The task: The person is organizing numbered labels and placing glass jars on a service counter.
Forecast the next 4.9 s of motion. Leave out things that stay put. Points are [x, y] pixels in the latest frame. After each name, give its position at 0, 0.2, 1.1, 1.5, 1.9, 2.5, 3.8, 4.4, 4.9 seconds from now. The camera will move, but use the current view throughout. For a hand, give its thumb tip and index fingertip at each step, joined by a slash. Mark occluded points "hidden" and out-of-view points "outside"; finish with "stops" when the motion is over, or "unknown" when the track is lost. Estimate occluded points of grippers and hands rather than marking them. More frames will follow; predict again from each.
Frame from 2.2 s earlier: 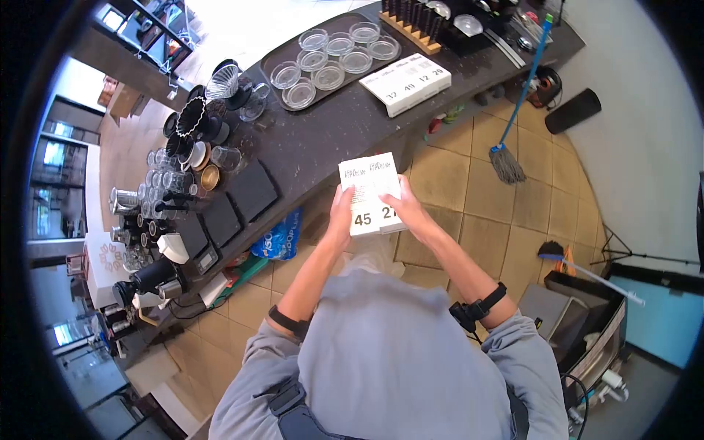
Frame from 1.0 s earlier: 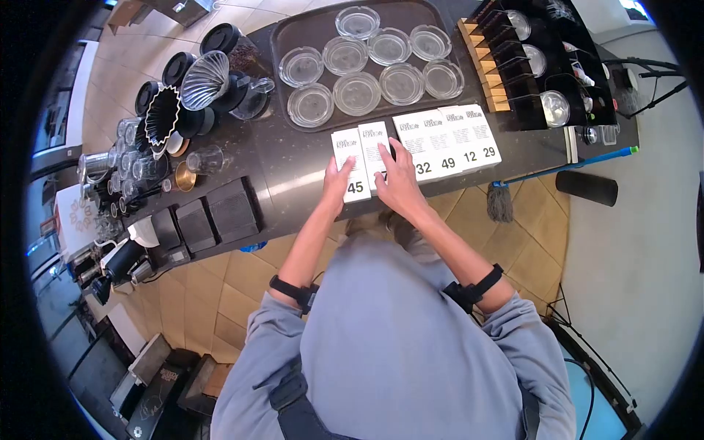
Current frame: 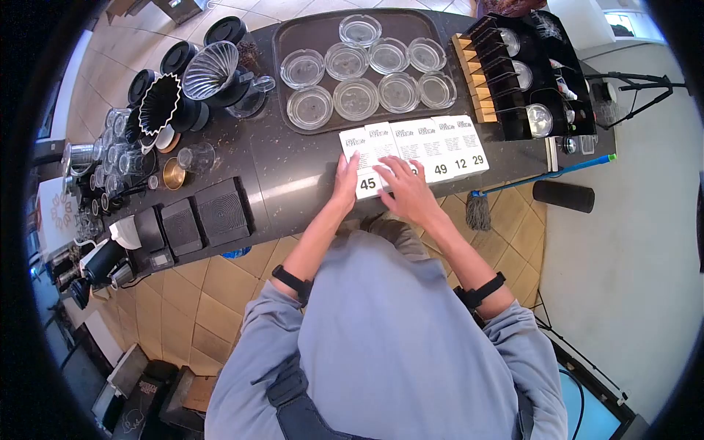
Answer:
left hand: [355, 153]/[361, 150] [342, 152]/[358, 149] [353, 154]/[358, 150] [353, 154]/[359, 150] [354, 152]/[360, 149] [353, 153]/[355, 149] [357, 148]/[356, 151] [358, 149]/[335, 158] [355, 148]/[344, 157]
right hand: [385, 192]/[377, 169] [367, 207]/[354, 184] [388, 195]/[376, 178] [391, 195]/[380, 177] [391, 194]/[385, 171] [474, 142]/[474, 146] [470, 142]/[465, 141] stops

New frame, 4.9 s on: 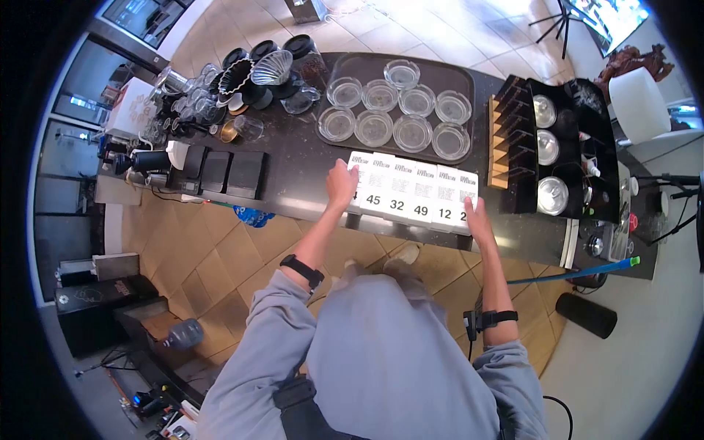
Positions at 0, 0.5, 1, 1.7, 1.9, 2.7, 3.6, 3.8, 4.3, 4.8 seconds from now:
left hand: [357, 167]/[346, 171] [281, 214]/[282, 214] [244, 336]/[248, 337] [221, 340]/[223, 340] [220, 339]/[220, 339] [144, 287]/[145, 288] [125, 254]/[127, 257] [119, 234]/[121, 236] [103, 194]/[105, 193] [100, 165]/[104, 163]
right hand: [468, 197]/[470, 200] [474, 222]/[476, 218] [296, 269]/[298, 268] [197, 254]/[203, 253] [182, 255]/[188, 254] [153, 240]/[157, 239] [125, 208]/[128, 210] [114, 201]/[117, 202] [108, 162]/[112, 159] [101, 163]/[104, 160]

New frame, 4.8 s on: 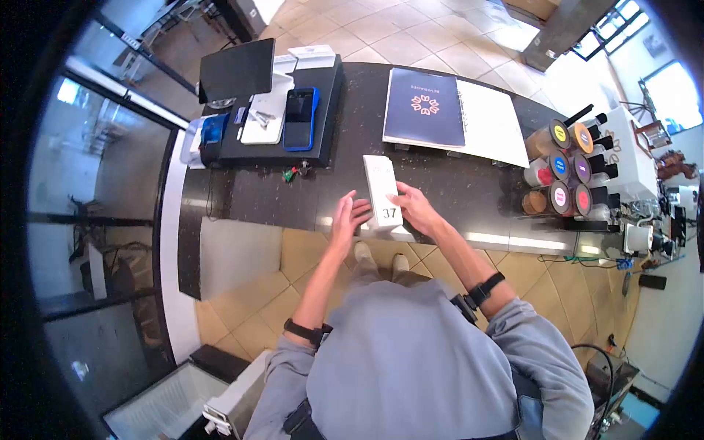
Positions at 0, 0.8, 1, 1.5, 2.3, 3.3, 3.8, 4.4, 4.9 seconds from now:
bunch of white number cards (37, 05): [383, 192] [472, 219] [516, 247] [571, 315] [612, 319] [631, 337] [644, 326] [657, 303] [661, 275]
left hand: [350, 198]/[357, 192] [466, 210]/[478, 218] [513, 239]/[514, 247] [568, 316]/[565, 316] [611, 319]/[606, 320] [635, 332]/[632, 329] [647, 324]/[645, 320] [658, 301]/[657, 298] [662, 274]/[660, 269]
right hand: [388, 195]/[384, 184] [473, 232]/[489, 215] [510, 264]/[528, 244] [568, 322]/[574, 317] [614, 320]/[612, 322] [632, 343]/[629, 341] [645, 328]/[642, 327] [659, 303]/[657, 301] [662, 275]/[660, 273]

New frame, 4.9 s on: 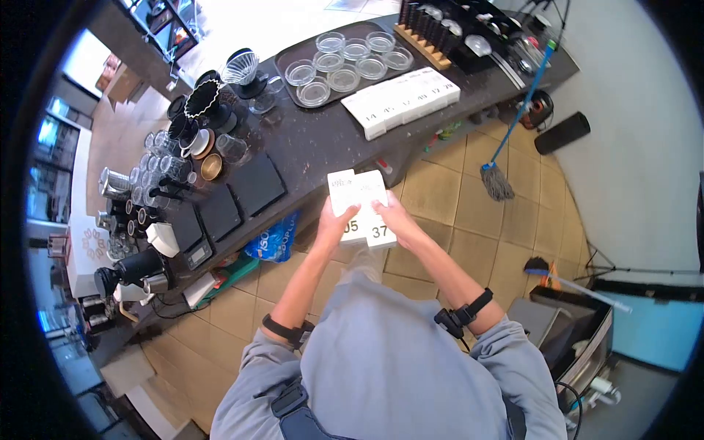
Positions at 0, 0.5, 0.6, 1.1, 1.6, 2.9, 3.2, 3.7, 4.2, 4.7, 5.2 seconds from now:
bunch of white number cards (45, 27, 14): [373, 110] [373, 110] [373, 110] [373, 110] [373, 110] [371, 106] [371, 107] [370, 108] [372, 99] [370, 97] [357, 104]
bunch of white number cards (37, 05): [362, 206] [320, 142] [323, 139] [333, 127] [332, 130] [337, 124] [336, 125] [335, 126] [338, 117] [338, 113] [333, 120]
left hand: [356, 206]/[348, 196] [324, 141]/[314, 138] [326, 138]/[316, 136] [334, 125]/[325, 123] [333, 123]/[312, 129] [327, 121]/[314, 124] [325, 123]/[312, 127] [324, 126]/[312, 129] [360, 137]/[336, 116] [352, 142]/[340, 123] [348, 144]/[341, 124]
right hand: [373, 201]/[372, 197] [332, 138]/[335, 126] [339, 133]/[339, 117] [429, 79]/[423, 73] [454, 83]/[451, 79] [440, 78]/[434, 78] [440, 79]/[434, 77] [438, 78]/[432, 75] [444, 81]/[443, 76] [394, 106]/[380, 92] [380, 125]/[365, 112]

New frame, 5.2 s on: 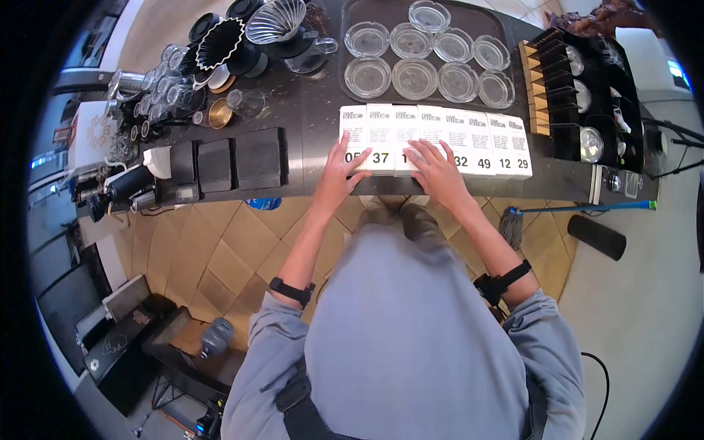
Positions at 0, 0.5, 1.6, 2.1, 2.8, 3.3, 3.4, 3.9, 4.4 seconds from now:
left hand: [369, 175]/[373, 150] [367, 174]/[372, 151] [366, 174]/[354, 134] unknown

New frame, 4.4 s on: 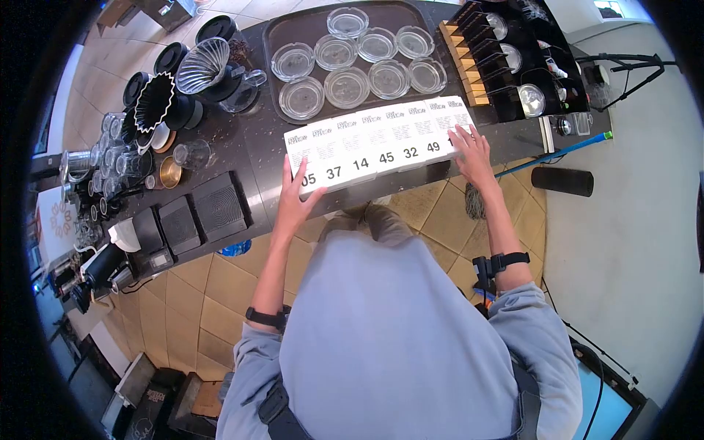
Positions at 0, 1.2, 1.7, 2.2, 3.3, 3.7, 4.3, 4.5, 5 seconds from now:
bunch of white number cards (45, 27, 14): [362, 145] [368, 141] [369, 142] [377, 140] [367, 143] stops
bunch of white number cards (37, 05): [315, 156] [318, 154] [323, 154] [330, 152] [314, 157] [315, 158] [321, 157] [317, 156] [315, 157]
right hand: [457, 158]/[450, 132] [470, 133]/[469, 120] [473, 132]/[470, 120] [433, 137]/[430, 117] [399, 134]/[398, 113] [464, 113]/[471, 102] [453, 119]/[465, 110] [447, 122]/[450, 112] [412, 102]/[413, 82]

